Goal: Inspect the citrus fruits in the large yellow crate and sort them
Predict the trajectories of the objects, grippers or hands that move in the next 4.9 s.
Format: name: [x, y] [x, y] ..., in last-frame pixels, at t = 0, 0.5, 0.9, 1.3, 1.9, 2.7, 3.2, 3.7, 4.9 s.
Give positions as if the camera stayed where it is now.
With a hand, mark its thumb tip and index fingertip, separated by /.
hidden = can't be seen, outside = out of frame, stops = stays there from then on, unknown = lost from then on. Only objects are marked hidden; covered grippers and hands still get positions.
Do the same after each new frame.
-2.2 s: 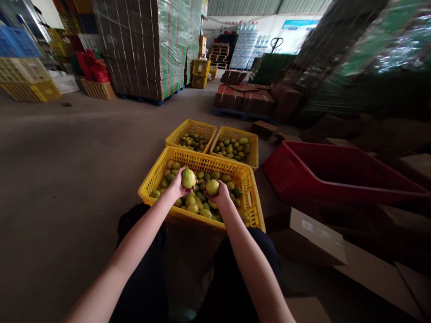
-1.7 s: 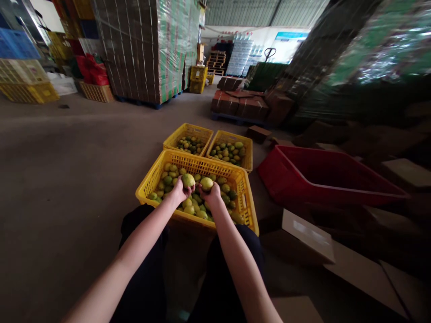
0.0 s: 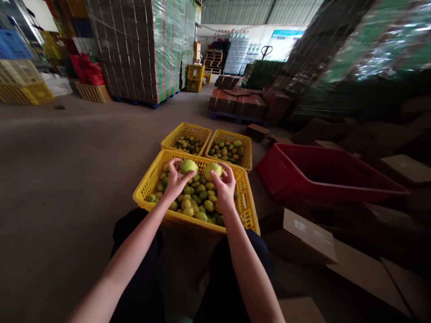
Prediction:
yellow-green lemon: [189, 168] [195, 177] [193, 176] [185, 177] [185, 179] [199, 178] [210, 178] [209, 177] [236, 190]
round yellow-green lemon: [212, 171] [214, 174] [212, 175] [204, 178] [188, 169] [183, 174] [191, 178] [188, 175] [184, 154]
left hand: [194, 172]/[180, 160] [200, 186]/[192, 169] [192, 170]/[192, 167] [181, 168]/[188, 168] [180, 166]/[185, 171] [173, 158]/[187, 166] [188, 165]/[191, 168] [181, 164]/[187, 160] [178, 157]/[179, 166]
right hand: [211, 172]/[219, 164] [207, 183]/[217, 169] [210, 179]/[215, 167] [207, 172]/[205, 171] [178, 186]/[184, 169] [190, 183]/[201, 171] [216, 167]/[208, 169] [217, 170]/[210, 164] [241, 185]/[239, 180]

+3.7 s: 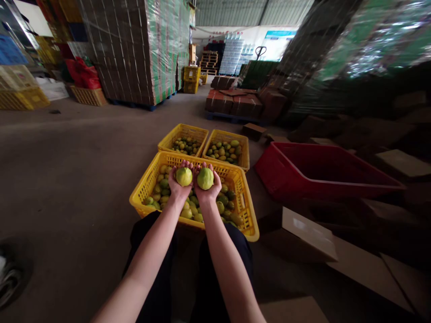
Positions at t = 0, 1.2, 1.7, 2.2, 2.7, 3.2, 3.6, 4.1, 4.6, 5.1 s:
yellow-green lemon: [205, 179] [233, 191] [225, 169] [218, 151] hidden hidden hidden hidden hidden hidden
round yellow-green lemon: [184, 177] [180, 156] hidden hidden hidden hidden hidden hidden hidden hidden
round yellow lemon: [187, 214] [187, 214] [187, 214] [187, 214] [187, 214] [187, 214] [188, 214] [213, 181] [227, 182] [222, 181]
oval pale yellow lemon: hidden hidden hidden [184, 205] [184, 205] [184, 205] [184, 205] [184, 205] [183, 201] [182, 196]
left hand: [177, 166]/[182, 162] [174, 159]/[176, 167] [169, 201]/[168, 203] [170, 191]/[171, 194] [167, 208]/[165, 207] [173, 214]/[170, 220] [186, 206]/[182, 207] [201, 165]/[197, 170] unknown
right hand: [213, 171]/[206, 165] [238, 185]/[236, 181] unknown

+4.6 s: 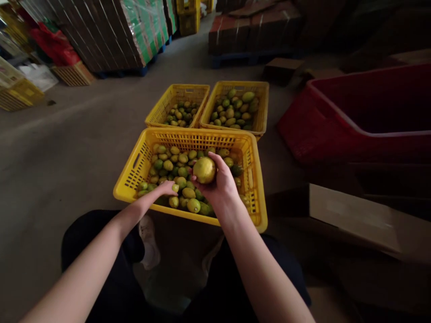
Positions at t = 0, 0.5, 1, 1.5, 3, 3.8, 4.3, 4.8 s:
round yellow lemon: [205, 170] [199, 169] [173, 195] [150, 194] [170, 177] [182, 173] [180, 176] [177, 176]
oval pale yellow lemon: [172, 187] [167, 184] [138, 185] [123, 196] [142, 174] [143, 173] [142, 176] [135, 180]
right hand: [208, 152]/[204, 157] [200, 150]/[200, 155] [182, 164]/[178, 174] [165, 174]/[160, 180] [179, 158]/[175, 163] [193, 159]/[186, 161] [191, 162]/[184, 164] [188, 163]/[178, 165]

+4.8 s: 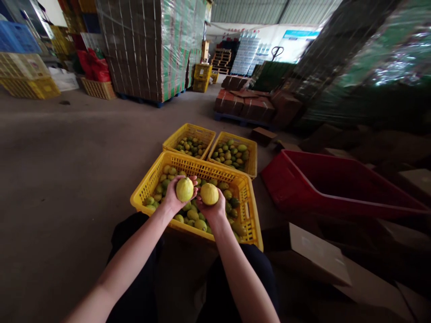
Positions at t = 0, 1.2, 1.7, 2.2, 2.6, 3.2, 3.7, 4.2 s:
round yellow lemon: [209, 194] [214, 198] [207, 185] [190, 181] [176, 178] [181, 187] [187, 181] [186, 182]
oval pale yellow lemon: [185, 189] [184, 192] [180, 186] [183, 197] [184, 204] [197, 193] [203, 187] [207, 184]
left hand: [185, 177]/[193, 174] [186, 179]/[191, 182] [179, 176]/[190, 170] [182, 175]/[188, 180] [170, 168]/[175, 168] [176, 170]/[182, 177] [182, 172]/[187, 175] [177, 171]/[182, 167]
right hand: [213, 186]/[207, 186] [214, 183]/[211, 188] [215, 181]/[211, 173] [173, 203]/[178, 185] [177, 210]/[179, 194] [183, 197]/[194, 183] [207, 179]/[202, 179] [217, 174]/[213, 170]

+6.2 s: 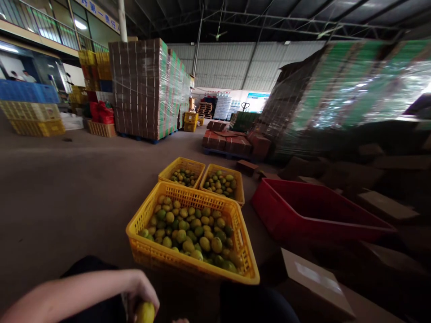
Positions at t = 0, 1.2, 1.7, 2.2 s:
left hand: [164, 313]/outside [160, 243]/[158, 243] [161, 244]/[157, 245] [168, 254]/[171, 243]

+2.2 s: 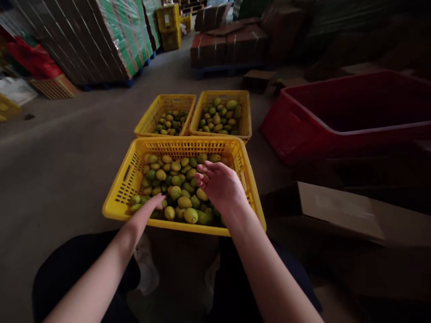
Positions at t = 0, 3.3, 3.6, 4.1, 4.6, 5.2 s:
round yellow-green lemon: hidden [188, 188] [197, 185] [174, 199] [164, 200] [163, 196]
large oval pale green lemon: hidden [149, 175] [118, 168] [136, 190] [135, 199] [144, 189]
left hand: [167, 213]/[170, 200] [148, 171]/[148, 172] [98, 162]/[126, 159] [123, 172]/[135, 168] [119, 184]/[141, 182] [132, 168]/[143, 171]
right hand: [209, 166]/[210, 163] [187, 168]/[183, 174] [197, 164]/[197, 172] [175, 174]/[170, 179] [169, 182]/[162, 186] [166, 175]/[162, 177]

